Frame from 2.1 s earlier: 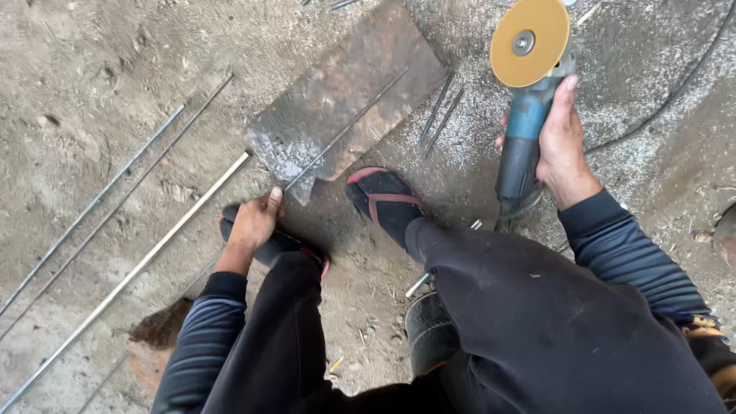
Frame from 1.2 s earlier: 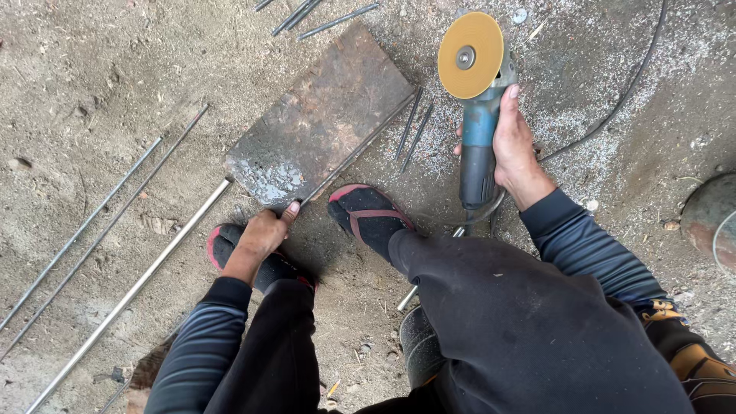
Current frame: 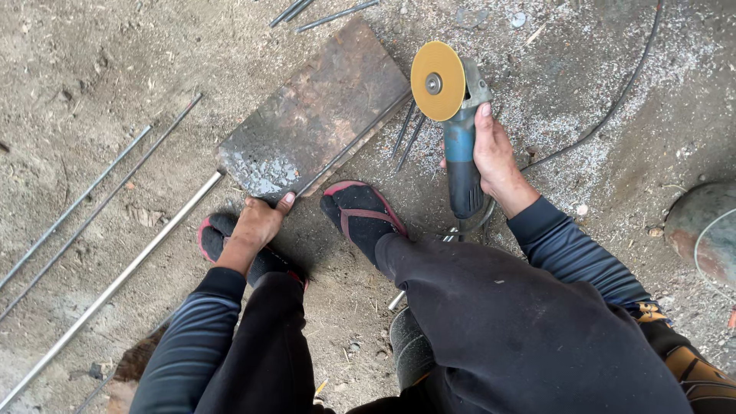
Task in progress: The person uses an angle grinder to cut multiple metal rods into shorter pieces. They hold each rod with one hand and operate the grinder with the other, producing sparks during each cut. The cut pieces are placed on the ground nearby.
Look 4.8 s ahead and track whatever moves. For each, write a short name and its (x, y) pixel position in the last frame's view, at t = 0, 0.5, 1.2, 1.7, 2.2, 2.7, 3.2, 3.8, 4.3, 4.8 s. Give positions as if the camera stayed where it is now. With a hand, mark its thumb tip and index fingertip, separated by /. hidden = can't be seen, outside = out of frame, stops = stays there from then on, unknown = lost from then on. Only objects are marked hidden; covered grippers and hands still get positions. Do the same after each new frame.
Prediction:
blue angle grinder with yellow disc: (458, 129) (467, 116) (454, 125) (402, 166) (408, 154) (408, 149) (400, 148) (395, 144) (396, 140) (390, 137)
long thin dark metal rod: (299, 193) (296, 194) (291, 197) (218, 277) (223, 274) (230, 268) stops
left hand: (292, 193)/(247, 202) (289, 194)/(262, 199) (285, 199)/(260, 205) (295, 189)/(266, 195) (300, 183)/(265, 195) (303, 180)/(272, 192) (305, 177)/(274, 189) stops
right hand: (489, 103)/(452, 120) (505, 93)/(460, 108) (475, 105)/(452, 115) (406, 162)/(412, 148) (409, 151)/(418, 140) (411, 147)/(420, 139) (402, 144)/(408, 138) (394, 137)/(404, 132) (396, 133)/(406, 127) (389, 129)/(401, 127)

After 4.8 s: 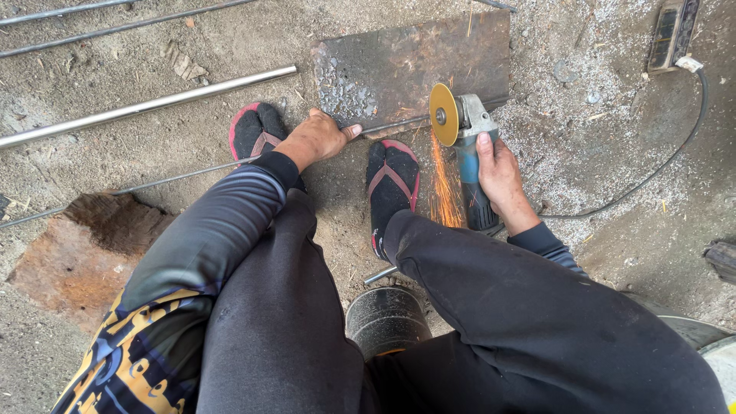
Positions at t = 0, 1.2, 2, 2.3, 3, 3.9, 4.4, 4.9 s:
blue angle grinder with yellow disc: (470, 141) (472, 144) (467, 150) (468, 147) (495, 125) (530, 176) (543, 143) (547, 165)
long thin dark metal rod: (238, 162) (195, 170) (239, 161) (239, 161) (132, 83) (168, 93) stops
long thin rusty metal rod: (124, 28) (124, 28) (124, 28) (124, 28) (124, 28) (47, 5) (229, 115) (214, 123)
left hand: (363, 125)/(321, 124) (365, 124)/(332, 121) (361, 125)/(317, 120) (360, 123)/(315, 118) (272, 5)/(255, 11) outside (323, 124)/(306, 107) (309, 117)/(287, 126)
right hand: (484, 133)/(478, 140) (487, 134)/(483, 142) (483, 138)/(484, 147) (484, 140)/(478, 148) (545, 108)/(480, 104) (572, 166)/(530, 159) (596, 139)/(549, 125) (597, 162)/(546, 151)

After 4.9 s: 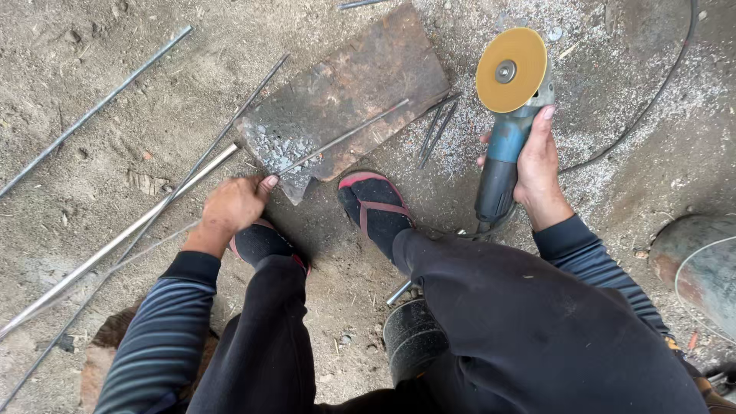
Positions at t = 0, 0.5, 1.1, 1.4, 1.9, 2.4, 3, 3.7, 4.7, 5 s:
blue angle grinder with yellow disc: (508, 129) (468, 82) (501, 110) (511, 117) (511, 130) (512, 135) (510, 134) (503, 139) (499, 135) (459, 159)
long thin rusty metal rod: (195, 223) (211, 241) (214, 217) (234, 219) (247, 223) (227, 216) (247, 221) (253, 220) (248, 221) (235, 235)
left hand: (268, 182)/(259, 194) (291, 191)/(277, 206) (275, 181)/(264, 211) (288, 189)/(272, 211) (296, 194)/(292, 218) (276, 190)/(270, 209) (292, 193)/(277, 214) (296, 191)/(273, 200) (301, 187)/(277, 199) (304, 187)/(284, 198)
right hand: (555, 109)/(505, 113) (508, 54)/(465, 58) (551, 87)/(498, 85) (563, 97)/(506, 91) (562, 110)/(505, 106) (563, 116)/(508, 109) (560, 114)/(502, 112) (550, 118)/(494, 118) (545, 117)/(490, 118) (476, 145)/(463, 143)

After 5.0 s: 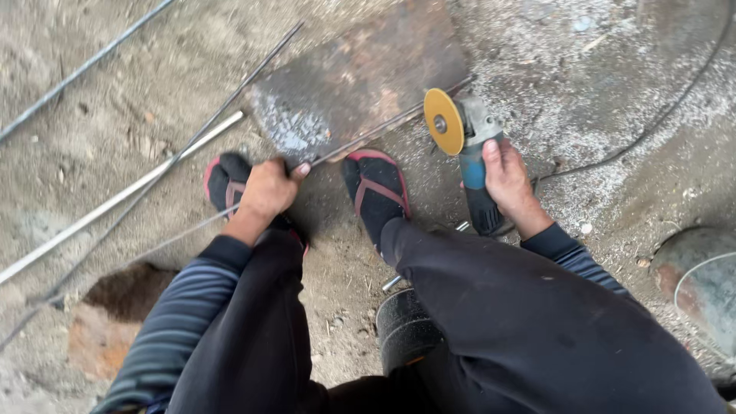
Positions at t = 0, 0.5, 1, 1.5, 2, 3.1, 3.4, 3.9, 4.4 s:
blue angle grinder with yellow disc: (471, 156) (447, 165) (451, 159) (450, 156) (450, 154) (443, 143) stops
long thin rusty metal rod: (232, 209) (242, 206) (247, 202) (249, 198) (249, 198) (241, 206) stops
left hand: (309, 167)/(286, 177) (315, 165)/(292, 175) (320, 162)/(295, 173) (320, 159)/(295, 167) (319, 160)/(298, 171) (318, 160)/(299, 170) (321, 157)/(299, 164) (322, 164)/(299, 171) (323, 164)/(299, 170)
right hand: (491, 144)/(477, 141) (456, 158)/(459, 148) (458, 153)/(463, 150) (458, 151)/(464, 148) (457, 148)/(465, 147) (450, 133)/(460, 140) (443, 135)/(452, 134) (449, 135)/(459, 142) (449, 134)/(458, 141)

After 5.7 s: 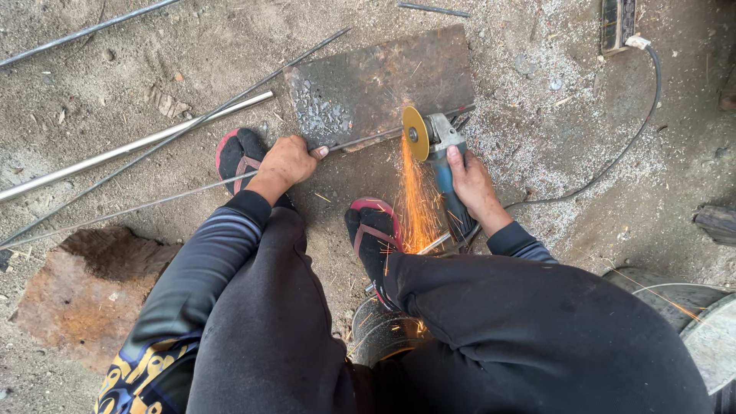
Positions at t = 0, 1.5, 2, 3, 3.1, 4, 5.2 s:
blue angle grinder with yellow disc: (443, 158) (504, 149) (523, 144) (515, 146) (515, 158) (512, 180) (513, 192)
long thin rusty metal rod: (236, 178) (232, 146) (238, 155) (210, 142) (199, 151) (235, 146) (284, 148)
left hand: (326, 150)/(301, 155) (256, 141)/(247, 142) (332, 126)/(303, 141) (340, 103)/(322, 108) (324, 115)/(303, 121) (343, 113)/(326, 120) (381, 133)/(401, 120)
right hand: (451, 148)/(458, 157) (548, 135)/(500, 131) (571, 136)/(519, 126) (558, 147)/(505, 142) (555, 159)/(507, 151) (554, 179)/(507, 173) (554, 190)/(506, 182)

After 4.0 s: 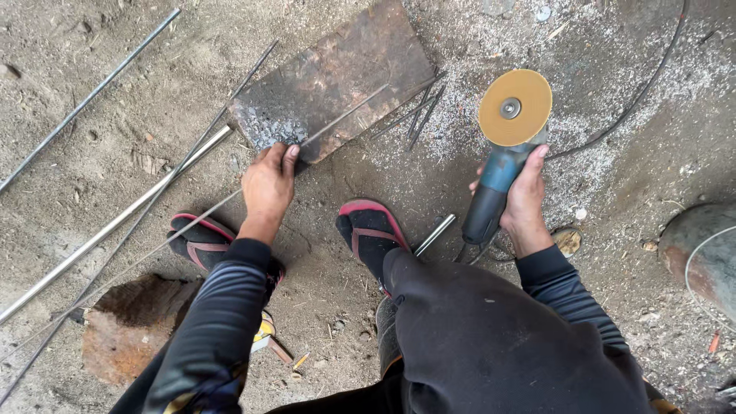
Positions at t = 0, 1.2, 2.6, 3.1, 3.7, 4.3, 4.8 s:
blue angle grinder with yellow disc: (503, 161) (506, 174) (497, 172) (465, 163) (422, 157) (427, 147) (426, 137)
long thin rusty metal rod: (201, 217) (246, 204) (260, 203) (239, 213) stops
left hand: (294, 149)/(285, 158) (345, 152)/(358, 134) (347, 147)/(362, 132) (355, 145)/(350, 139) (355, 145)/(352, 137) (357, 145)/(357, 133) (359, 145)/(358, 130)
right hand: (550, 149)/(497, 152) (553, 162)/(498, 163) (543, 159)/(493, 158) (485, 149)/(465, 158) (428, 147)/(430, 141) (432, 138)/(434, 139) (434, 131)/(436, 130)

